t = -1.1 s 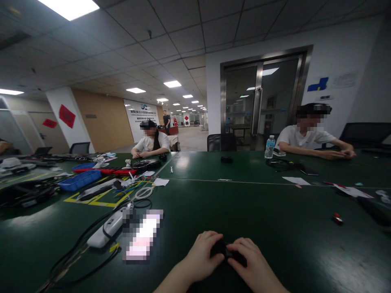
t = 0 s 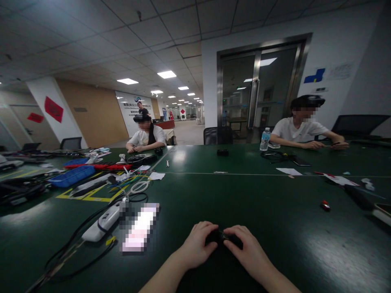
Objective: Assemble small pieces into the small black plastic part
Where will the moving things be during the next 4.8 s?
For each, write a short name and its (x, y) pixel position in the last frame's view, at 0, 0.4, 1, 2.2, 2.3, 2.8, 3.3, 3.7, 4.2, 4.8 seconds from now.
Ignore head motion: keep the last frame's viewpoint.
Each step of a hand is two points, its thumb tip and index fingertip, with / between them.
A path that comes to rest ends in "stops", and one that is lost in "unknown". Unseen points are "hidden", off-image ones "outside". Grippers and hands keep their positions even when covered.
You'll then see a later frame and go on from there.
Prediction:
tiny black and silver piece: hidden (231, 226) (244, 215) (256, 208) (256, 207) (247, 211) (230, 226) (223, 235) hidden hidden
right hand: (226, 240)/(222, 235) (233, 230)/(230, 224) (246, 218)/(243, 211) (261, 207)/(256, 207) (260, 207)/(256, 206) (250, 213)/(248, 208) (232, 231)/(230, 222) (227, 242)/(222, 233) (226, 247)/(220, 241) (229, 248)/(224, 229)

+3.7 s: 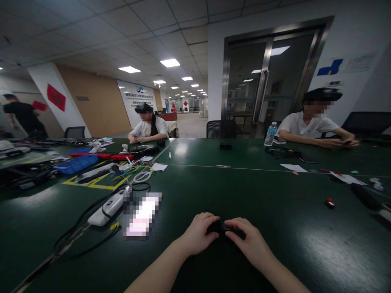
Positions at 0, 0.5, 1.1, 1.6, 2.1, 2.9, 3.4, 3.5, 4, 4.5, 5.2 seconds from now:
smartphone with lit screen: (144, 214) (144, 214) (144, 214) (144, 214) (138, 208) (124, 195) (115, 188) stops
left hand: (217, 237)/(221, 220) (217, 237)/(221, 220) (216, 236)/(220, 218) (203, 237)/(204, 211) unknown

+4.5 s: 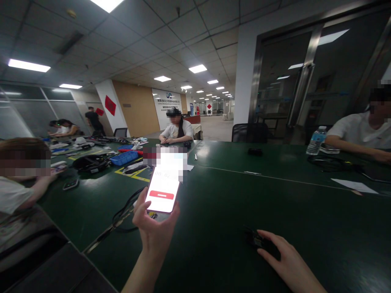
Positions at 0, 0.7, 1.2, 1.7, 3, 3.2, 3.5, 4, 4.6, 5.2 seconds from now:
smartphone with lit screen: (165, 181) (165, 182) (167, 184) (174, 198) (180, 206) (176, 208) stops
left hand: (174, 202)/(154, 204) (173, 203)/(155, 204) (175, 203)/(158, 203) (176, 213)/(162, 201) (182, 218)/(176, 201) (213, 230)/(211, 209) (257, 263)/(250, 221) (252, 248)/(255, 232) stops
right hand: (263, 250)/(259, 233) (263, 251)/(259, 233) (264, 251)/(259, 233) (264, 251)/(260, 234) (265, 252)/(259, 233) (264, 252)/(259, 232) (264, 251)/(259, 231) (262, 246)/(256, 234) (263, 253)/(256, 241) (263, 250)/(256, 241)

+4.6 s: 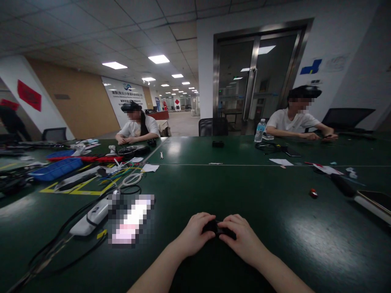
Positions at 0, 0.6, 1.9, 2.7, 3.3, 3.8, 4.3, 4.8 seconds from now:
tiny black and silver piece: hidden hidden (243, 201) (253, 195) (248, 198) (227, 213) (217, 223) hidden
right hand: (222, 236)/(216, 228) (221, 234)/(216, 227) (243, 206)/(242, 199) (254, 198)/(254, 193) (251, 200)/(250, 195) (229, 218)/(227, 210) (221, 229)/(216, 222) (219, 235)/(214, 229)

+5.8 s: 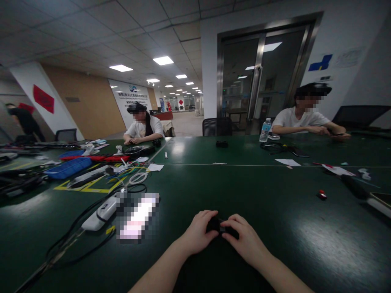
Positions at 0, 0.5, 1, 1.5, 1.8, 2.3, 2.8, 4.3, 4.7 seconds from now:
right hand: (225, 235)/(220, 228) (225, 234)/(220, 225) (225, 234)/(220, 227) (225, 235)/(219, 225) (225, 233)/(220, 226) (224, 234)/(218, 226) (225, 233)/(219, 227) (228, 226)/(224, 219) (235, 218)/(233, 209)

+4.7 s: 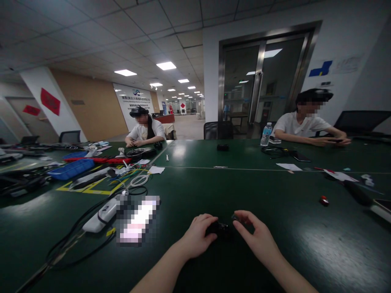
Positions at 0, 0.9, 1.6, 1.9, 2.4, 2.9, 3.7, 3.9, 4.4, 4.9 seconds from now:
small black plastic part (mouse): (220, 229) (219, 228) (217, 223) (216, 220) (220, 222) (222, 223) (223, 228) (223, 228) (223, 228) (226, 224)
tiny black and silver piece: (234, 217) (255, 206) (264, 206) (261, 204) (250, 205) (231, 219) (222, 224) (223, 223) (224, 224) hidden
right hand: (236, 222)/(233, 214) (258, 204)/(255, 204) (265, 205)/(259, 202) (263, 203)/(258, 200) (253, 206)/(251, 202) (234, 226)/(231, 217) (226, 235)/(221, 228) (227, 235)/(221, 230) (226, 237)/(220, 231) (229, 232)/(227, 212)

